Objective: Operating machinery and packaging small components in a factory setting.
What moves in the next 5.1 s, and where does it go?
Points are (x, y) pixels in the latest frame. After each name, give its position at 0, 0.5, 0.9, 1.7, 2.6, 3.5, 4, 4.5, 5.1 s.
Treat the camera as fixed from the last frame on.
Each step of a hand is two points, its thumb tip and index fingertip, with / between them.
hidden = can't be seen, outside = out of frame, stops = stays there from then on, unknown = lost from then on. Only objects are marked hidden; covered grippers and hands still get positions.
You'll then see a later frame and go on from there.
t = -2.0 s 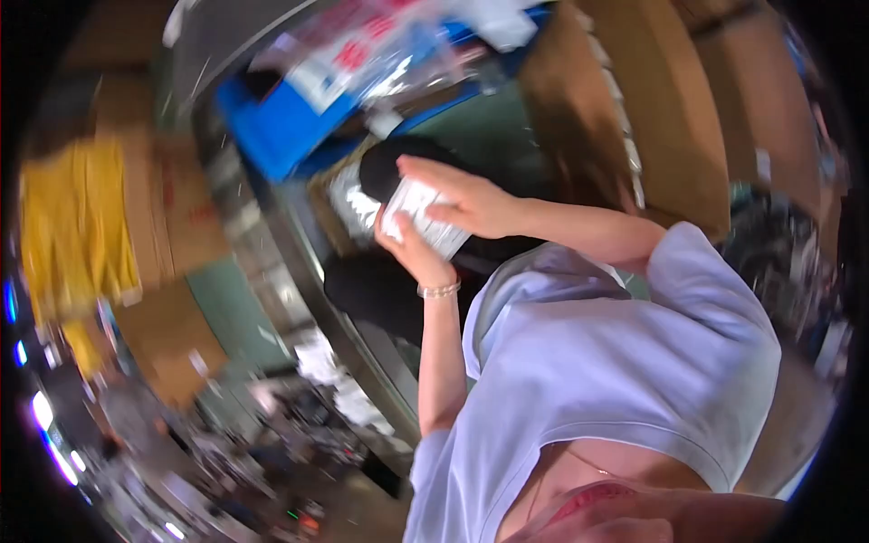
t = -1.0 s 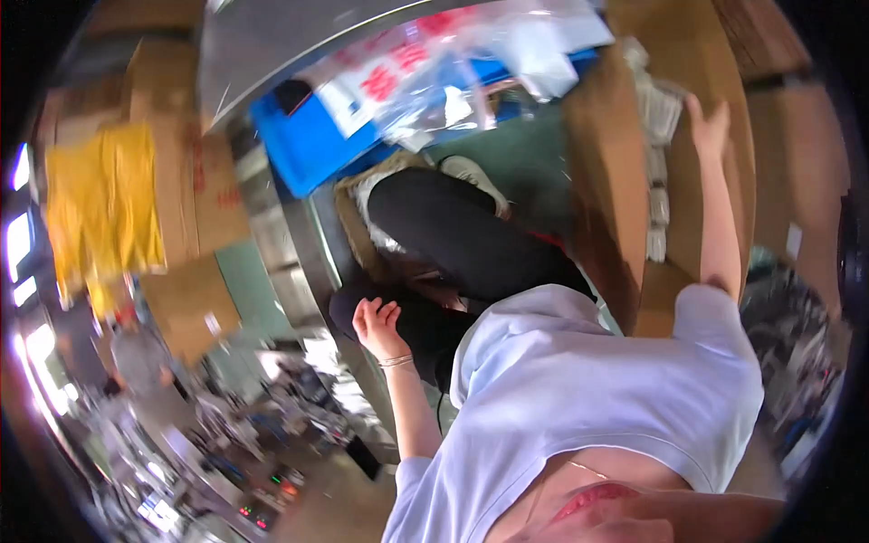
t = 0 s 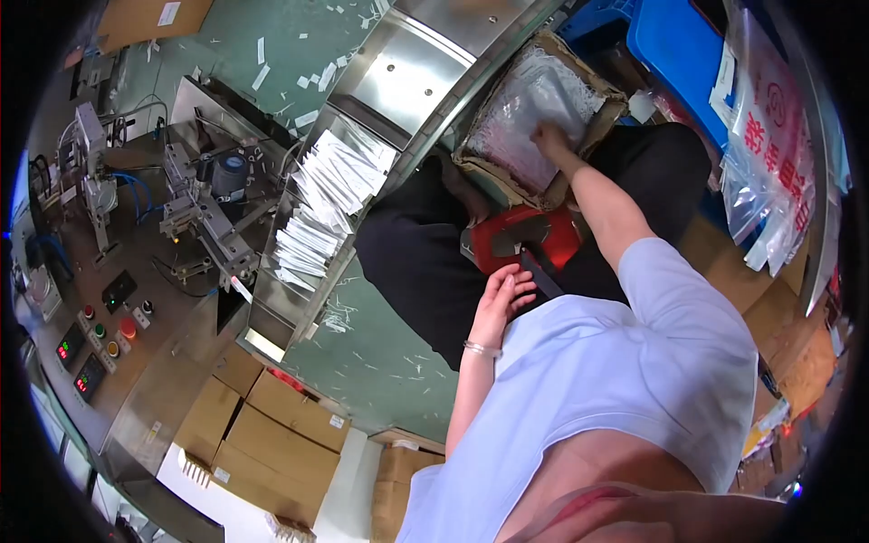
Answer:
clear zip bag: (524, 133) (534, 158) (568, 228) (566, 207) (557, 241) stops
bundle of narrow white packets: (342, 171) (342, 171) (342, 171) (342, 171) (345, 162) (358, 133) (340, 147) (723, 30) (723, 44)
left hand: (511, 277)/(521, 265) (514, 162)/(514, 165) (566, 182)/(558, 196) (536, 203)/(531, 219) (530, 225)/(522, 232) (340, 232)/(366, 225) (272, 148)/(311, 123) outside outside
right hand: (531, 144)/(538, 136) (545, 146)/(552, 140) (566, 215)/(569, 201) (603, 194)/(605, 194) (322, 176)/(355, 94) (347, 137)/(358, 105) (327, 158)/(314, 120) (680, 56)/outside (692, 84)/(741, 26)

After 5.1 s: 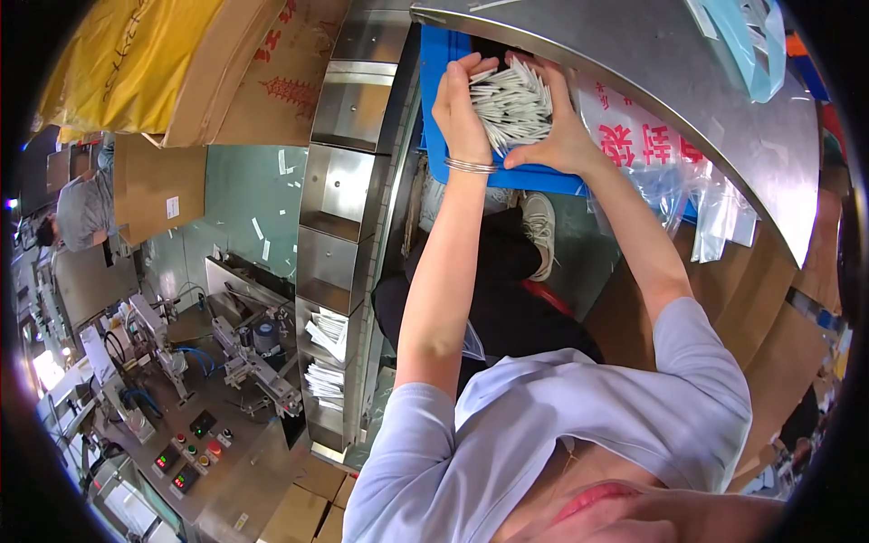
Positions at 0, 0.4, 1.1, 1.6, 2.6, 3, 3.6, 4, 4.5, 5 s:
clear zip bag: (472, 342) (472, 342) (472, 342) (472, 342) (472, 342) (476, 324) (446, 320) (470, 348) (478, 343) (468, 329)
bundle of narrow white packets: (512, 105) (524, 97) (518, 104) (542, 90) (487, 279) (456, 334) (458, 301) (481, 341) (485, 339) (510, 334)
left hand: (445, 65)/(479, 57) (484, 66)/(496, 59) (485, 68)/(492, 54) (519, 73)/(519, 67) (374, 315)/(397, 293) (470, 311)/(471, 311) (456, 333)/(460, 342) (460, 335)/(462, 343) (493, 347)/(459, 330) (517, 346)/(495, 336)
right hand: (506, 170)/(530, 52) (504, 148)/(539, 52) (501, 158)/(515, 64) (530, 105)/(542, 52) (495, 302)/(463, 244) (472, 338)/(444, 319) (488, 305)/(461, 295) (496, 345)/(463, 335) (498, 355)/(473, 352) (503, 347)/(494, 325)

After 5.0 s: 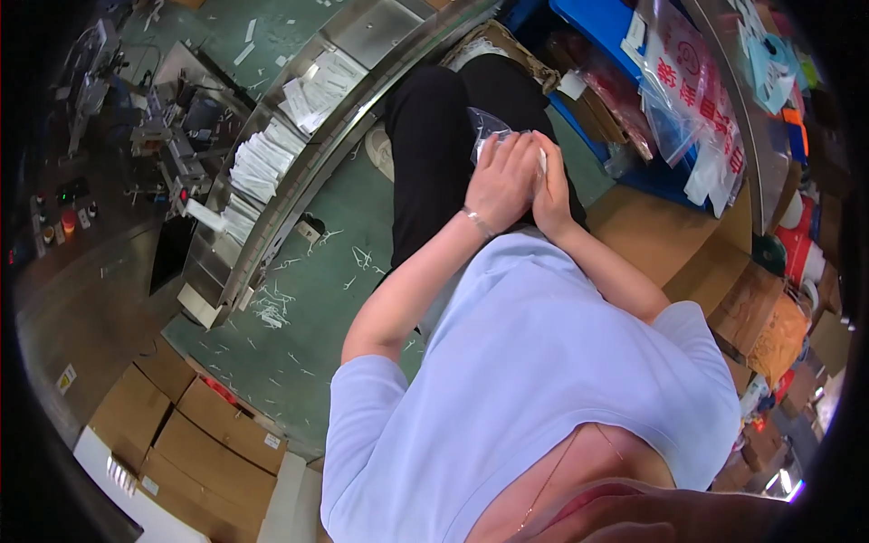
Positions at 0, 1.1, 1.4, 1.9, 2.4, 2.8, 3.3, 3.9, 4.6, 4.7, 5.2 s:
clear zip bag: (500, 138) (495, 182) stops
bundle of narrow white packets: (540, 160) (495, 183) stops
bundle of narrow white packets: (320, 90) (321, 104) (309, 114) (291, 107) (408, 8) (590, 7) (607, 5) (611, 4) stops
left hand: (533, 187)/(537, 145) (315, 126)/(312, 129) (294, 132)/(296, 137) (304, 119)/(297, 121) (435, 53)/(397, 28) outside outside outside outside (622, 0)/outside (631, 14)/outside
right hand: (536, 165)/(533, 140) (309, 94)/(352, 60) (289, 106)/(316, 107) (278, 123)/(290, 107) (405, 21)/(401, 10) (585, 11)/outside (598, 19)/outside (593, 19)/outside (591, 25)/outside stops

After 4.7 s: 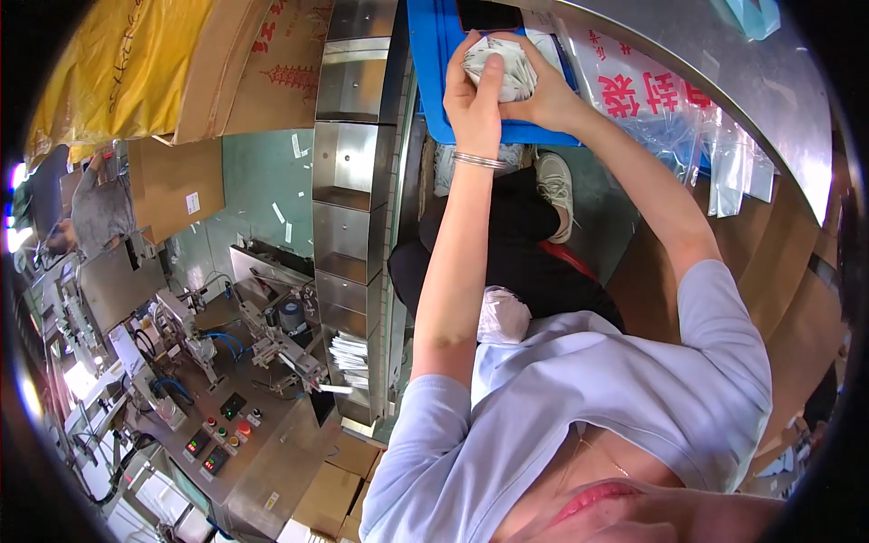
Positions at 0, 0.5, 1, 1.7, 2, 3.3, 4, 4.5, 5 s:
clear zip bag: (502, 315) (502, 315) (502, 315) (500, 299) (495, 279) (502, 303) (490, 307) (462, 292) (485, 285)
bundle of narrow white packets: (502, 315) (502, 315) (502, 315) (504, 301) (511, 291) (506, 305) (490, 307) (487, 296) (485, 285)
bundle of narrow white packets: (500, 68) (495, 71) (502, 170) (554, 274) (506, 308) (500, 301) (484, 306) (483, 295) (481, 286)
left hand: (493, 58)/(480, 35) (519, 63)/(476, 36) (409, 197)/(452, 161) (503, 304)/(498, 303) (492, 275)/(492, 272) (490, 302)/(482, 299) (500, 316)/(464, 306) (524, 298)/(504, 278) (486, 286)/(458, 274)
right hand: (493, 111)/(493, 39) (494, 112)/(490, 48) (498, 204)/(479, 153) (547, 296)/(544, 261) (514, 297)/(501, 284) (517, 317)/(507, 305) (504, 313)/(483, 297) (486, 323)/(477, 281) (497, 264)/(503, 266)

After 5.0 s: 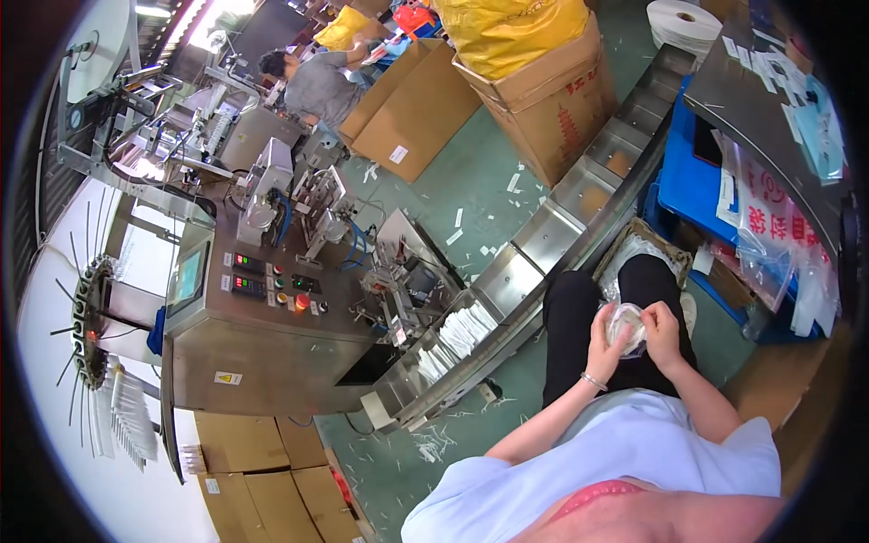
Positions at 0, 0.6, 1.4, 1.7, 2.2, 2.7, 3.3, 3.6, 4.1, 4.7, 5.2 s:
clear zip bag: (626, 330) (629, 318) (623, 315) (630, 316) (624, 313) (630, 322) (673, 323) (676, 322) (679, 321) (680, 323) (693, 321)
bundle of narrow white packets: (626, 330) (629, 318) (624, 317) (629, 318) (625, 317) (628, 326) (670, 324) (675, 324) (678, 323) (680, 323) (691, 321)
bundle of narrow white packets: (626, 326) (629, 313) (624, 313) (630, 315) (626, 316) (630, 327) (673, 324) (677, 323) (680, 323) (681, 322) (694, 323)
left hand: (630, 327)/(616, 307) (635, 314)/(615, 294) (608, 308)/(606, 302) (613, 309)/(612, 304) (618, 311)/(617, 306) (608, 315)/(604, 308) (672, 334)/(659, 305) (675, 334)/(666, 305) (678, 332)/(668, 305) (682, 334)/(674, 306) (684, 333)/(678, 306)
right hand: (648, 312)/(650, 317) (644, 302)/(646, 305) (634, 320)/(636, 317) (656, 320)/(655, 315) (645, 320)/(645, 315) (659, 326)/(659, 315) (696, 325)/(693, 319) (691, 325)/(690, 320) (693, 328)/(693, 319) (697, 332)/(694, 324) (799, 283)/(799, 283)

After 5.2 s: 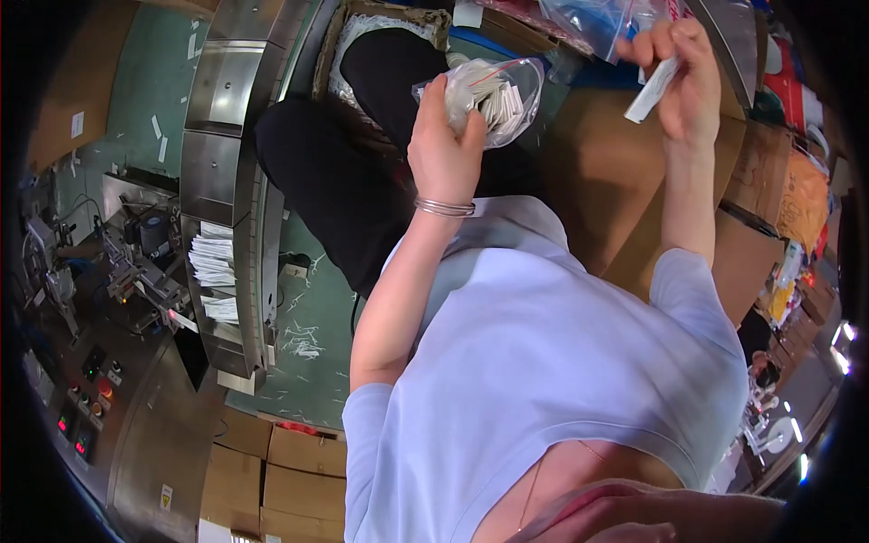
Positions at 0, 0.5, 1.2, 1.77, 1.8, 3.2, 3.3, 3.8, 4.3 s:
clear zip bag: (486, 102) (480, 115) (439, 128) (444, 112) (440, 115) hidden hidden hidden hidden
bundle of narrow white packets: (482, 102) (482, 119) (439, 132) hidden hidden hidden hidden hidden hidden
bundle of narrow white packets: (485, 99) (485, 116) (442, 127) hidden hidden hidden hidden hidden hidden
single narrow white packet: (652, 90) (546, 117) hidden hidden hidden hidden hidden (237, 225) hidden
left hand: (475, 118)/(448, 84) (460, 126)/(441, 90) (397, 141)/(399, 135) (413, 121)/(412, 120) (406, 123)/(406, 122) (236, 258)/(238, 257) (223, 307)/(222, 308) (235, 246)/(232, 246) unknown
right hand: (689, 51)/(687, 50) (530, 122)/(513, 87) (499, 143)/(440, 87) (483, 120)/(431, 96) (481, 119)/(430, 97) (412, 97)/(416, 90) (391, 99)/(398, 93) (221, 228)/(221, 225) (323, 58)/(337, 47)

